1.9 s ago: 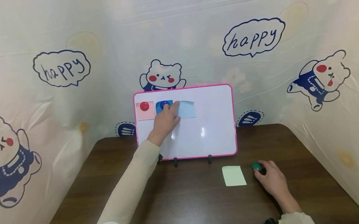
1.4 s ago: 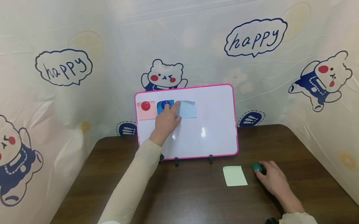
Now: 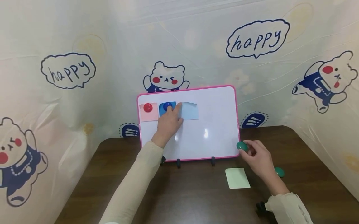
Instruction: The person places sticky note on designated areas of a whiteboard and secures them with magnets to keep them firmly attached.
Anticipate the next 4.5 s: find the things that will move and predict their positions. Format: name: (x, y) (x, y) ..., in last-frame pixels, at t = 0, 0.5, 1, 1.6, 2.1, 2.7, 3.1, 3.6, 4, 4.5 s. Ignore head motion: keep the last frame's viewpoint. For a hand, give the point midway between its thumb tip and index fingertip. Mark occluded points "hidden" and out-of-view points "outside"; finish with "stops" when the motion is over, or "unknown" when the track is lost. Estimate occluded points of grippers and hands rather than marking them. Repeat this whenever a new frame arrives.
round green magnet: (242, 146) (225, 136) (212, 126) (200, 119) (193, 113) (191, 108) (189, 105) stops
right hand: (236, 147) (221, 138) (207, 127) (194, 121) (187, 113) (185, 108) stops

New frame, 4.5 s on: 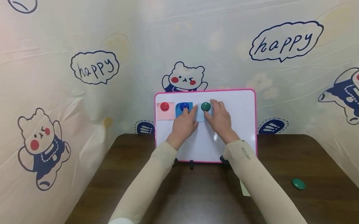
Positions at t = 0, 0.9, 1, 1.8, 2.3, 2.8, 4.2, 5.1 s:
light green sticky note: (245, 190) (245, 190) (245, 190) (245, 190) (245, 190) (245, 190) (245, 190) (258, 179)
left hand: (193, 115) (195, 126) (196, 128) (204, 144) (212, 151) (225, 161) (234, 178) (240, 166)
right hand: (202, 107) (213, 125) (214, 129) (249, 152) (264, 163) (283, 173) (291, 180) (292, 181)

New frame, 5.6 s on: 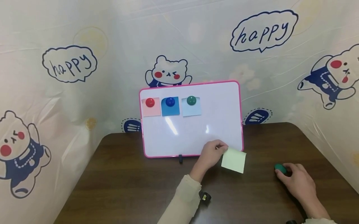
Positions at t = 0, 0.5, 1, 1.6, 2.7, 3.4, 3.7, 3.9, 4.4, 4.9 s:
light green sticky note: (233, 160) (228, 152) (225, 149) (220, 136) (216, 114) (215, 107) stops
left hand: (222, 148) (216, 142) (212, 139) (206, 124) (201, 103) (200, 97) stops

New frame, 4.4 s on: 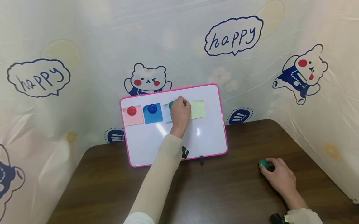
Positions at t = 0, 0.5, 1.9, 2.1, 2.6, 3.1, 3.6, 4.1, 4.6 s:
light green sticky note: (197, 109) (196, 108) (197, 109) (197, 109) (193, 109) (191, 109) stops
round green magnet: (264, 164) (262, 163) (217, 115) (209, 111) (199, 107) (196, 104) stops
left hand: (183, 103) (182, 102) (183, 103) (183, 104) (184, 106) (184, 108) (184, 109) (182, 111) (179, 118)
right hand: (258, 163) (257, 162) (211, 115) (204, 111) (194, 107) (190, 104) (189, 103) (189, 103) (188, 111)

